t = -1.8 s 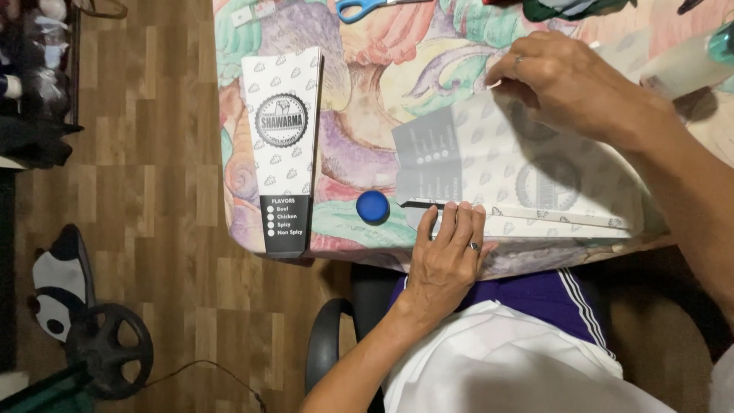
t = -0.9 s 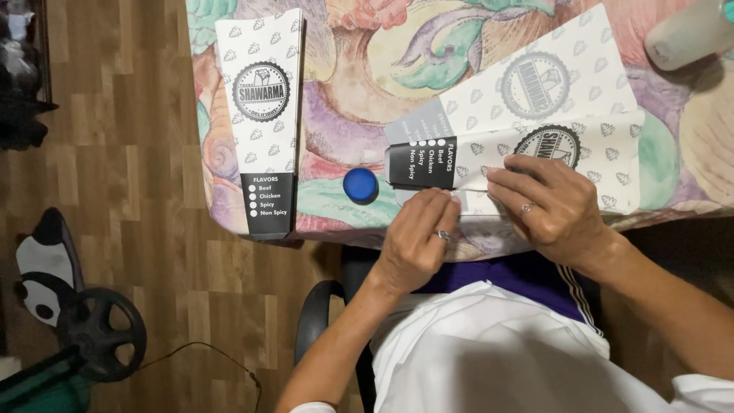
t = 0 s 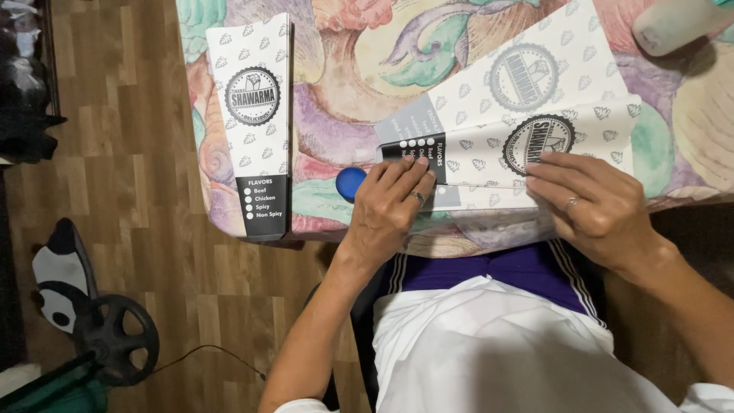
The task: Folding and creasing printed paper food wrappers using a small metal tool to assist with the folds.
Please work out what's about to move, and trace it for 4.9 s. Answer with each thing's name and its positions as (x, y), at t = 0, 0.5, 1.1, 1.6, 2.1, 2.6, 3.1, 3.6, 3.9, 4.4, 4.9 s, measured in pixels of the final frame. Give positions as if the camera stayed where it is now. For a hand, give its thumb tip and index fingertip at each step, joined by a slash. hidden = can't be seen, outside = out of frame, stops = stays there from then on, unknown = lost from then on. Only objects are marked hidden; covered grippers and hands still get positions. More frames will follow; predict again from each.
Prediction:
printed shawarma paper wrapper: (507, 151) (511, 152) (512, 151) (511, 150) (511, 149) (505, 158) (528, 146) (486, 165) (496, 160) stops
left hand: (421, 178)/(430, 174) (427, 176)/(431, 175) (432, 174)/(437, 173) (437, 178)/(432, 189) (447, 167)/(453, 177) (450, 197)/(462, 180) (486, 190)/(490, 166) (464, 201)/(477, 188) (470, 202)/(488, 188) (466, 202)/(482, 188) (459, 200)/(475, 188)
right hand: (537, 191)/(530, 185) (559, 202)/(552, 188) (551, 194)/(552, 184) (543, 187)/(550, 185) (552, 189)/(562, 192) (590, 195)/(555, 185) (366, 203)/(352, 176) (447, 166)/(425, 156) (406, 161)/(386, 146) (413, 163)/(391, 146) (462, 146)/(447, 135)

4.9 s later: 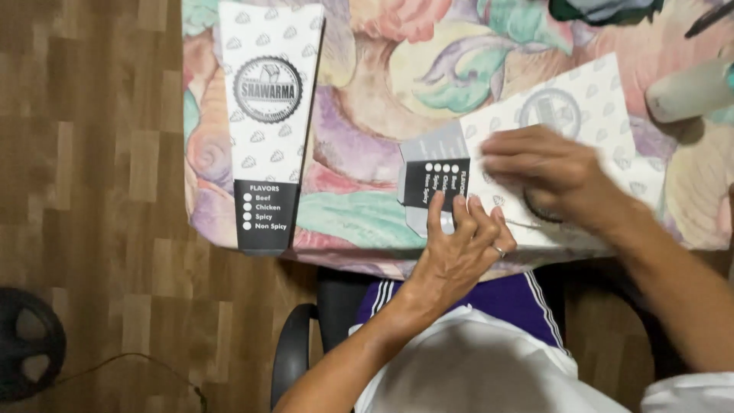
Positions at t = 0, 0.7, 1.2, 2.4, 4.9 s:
printed shawarma paper wrapper: (522, 201) (538, 195) (528, 192) (538, 184) (295, 100)
left hand: (476, 234)/(495, 224) (481, 235)/(498, 233) (477, 228)/(499, 213) (479, 230)/(495, 210) (308, 157)/(262, 152)
right hand: (498, 184)/(485, 171) (427, 185)/(412, 172) (608, 168)/(615, 150) (632, 169)/(625, 150) (679, 179)/(693, 157)

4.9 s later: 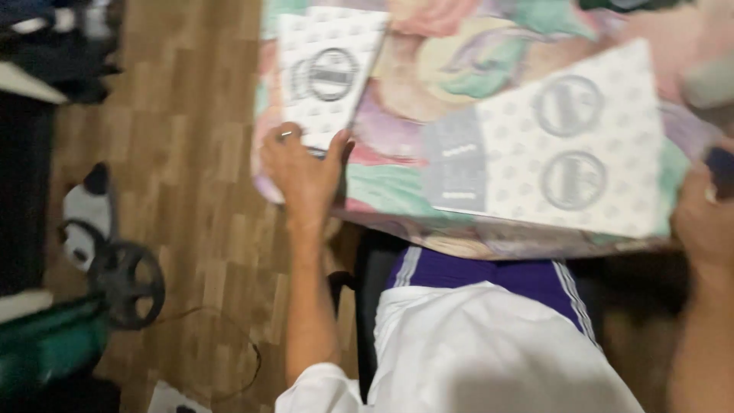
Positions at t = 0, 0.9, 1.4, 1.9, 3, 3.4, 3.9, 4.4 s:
left hand: (339, 133)/(305, 129) (459, 212)/(431, 156) (456, 207)/(436, 163) (455, 207)/(436, 157) (448, 211)/(426, 148) (454, 208)/(434, 151) (451, 208)/(444, 185) (446, 208)/(440, 188)
right hand: (716, 167)/outside (615, 246)/(631, 213) (616, 231)/(627, 215) (622, 233)/(648, 215) (621, 237)/(651, 216) (624, 228)/(652, 216) (579, 229)/(604, 212) (522, 215)/(532, 207)

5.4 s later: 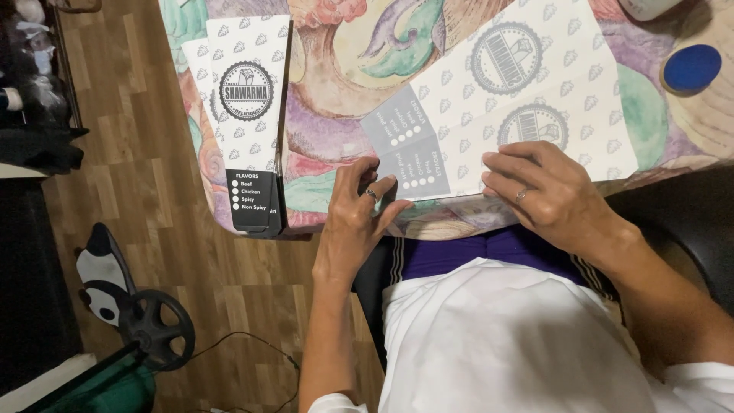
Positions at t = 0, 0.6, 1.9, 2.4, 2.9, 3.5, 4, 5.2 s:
left hand: (408, 198)/(389, 181) (447, 197)/(434, 190) (405, 185)/(399, 194) (402, 182)/(398, 191) (402, 179)/(395, 191) (400, 176)/(394, 189) (429, 199)/(429, 189) (433, 208)/(505, 180)
right hand: (486, 185)/(488, 177) (481, 179)/(499, 180) (476, 173)/(476, 175) (470, 179)/(476, 178) (472, 176)/(476, 177) (473, 174)/(478, 176) (478, 176)/(496, 174) (536, 169)/(558, 167)

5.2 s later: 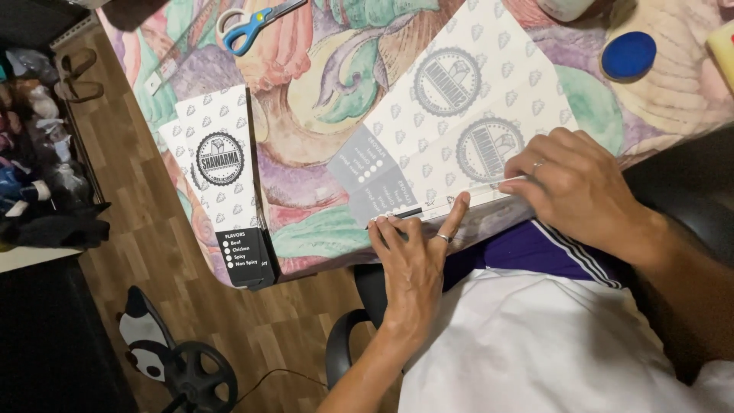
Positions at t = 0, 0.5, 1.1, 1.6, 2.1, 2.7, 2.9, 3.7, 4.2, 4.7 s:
round blue cap: (627, 55) (627, 55) (627, 55) (627, 55) (501, 190) (585, 164) (533, 185) (421, 208) (419, 214) (357, 227)
left hand: (408, 235)/(466, 199) (403, 234)/(467, 199) (403, 236)/(465, 197) (398, 239)/(462, 198) (409, 238)/(463, 197) (402, 239)/(459, 196) (412, 239)/(460, 196) (438, 234)/(412, 206) (447, 220)/(420, 205) (378, 227)/(358, 219)
right hand: (496, 181)/(515, 175) (510, 180)/(516, 174) (548, 161)/(554, 157) (618, 104)/(624, 91) (503, 217)/(498, 194) (554, 196)/(556, 173) (518, 202)/(520, 179) (417, 228)/(415, 184) (462, 212)/(457, 203) (468, 198)/(462, 202)

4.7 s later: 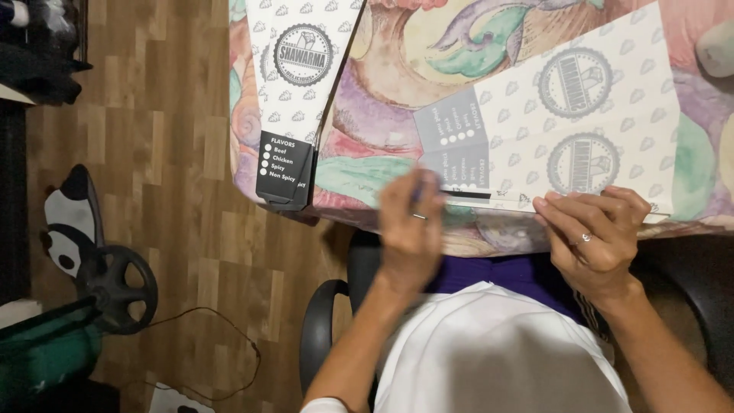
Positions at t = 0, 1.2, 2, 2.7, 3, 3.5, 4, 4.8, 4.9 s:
printed shawarma paper wrapper: (553, 128) (562, 133) (566, 106) (542, 115) (542, 109) (540, 123) (545, 145) stops
round blue cap: (422, 187) (382, 166) stops
left hand: (443, 195)/(440, 177) (457, 183)/(448, 200) (511, 222)/(496, 202) (514, 207)/(488, 169) (511, 204)/(486, 168) (510, 205)/(484, 168) (505, 204)/(482, 171) (447, 158)/(453, 156) (447, 158)/(454, 156)
right hand: (543, 203)/(540, 203) (529, 196)/(538, 192) (546, 155)/(550, 159) (525, 66)/(528, 43) (518, 44)/(521, 29) (549, 68)/(554, 59) (516, 182)/(517, 172) (575, 197)/(570, 190) (595, 201)/(589, 194)

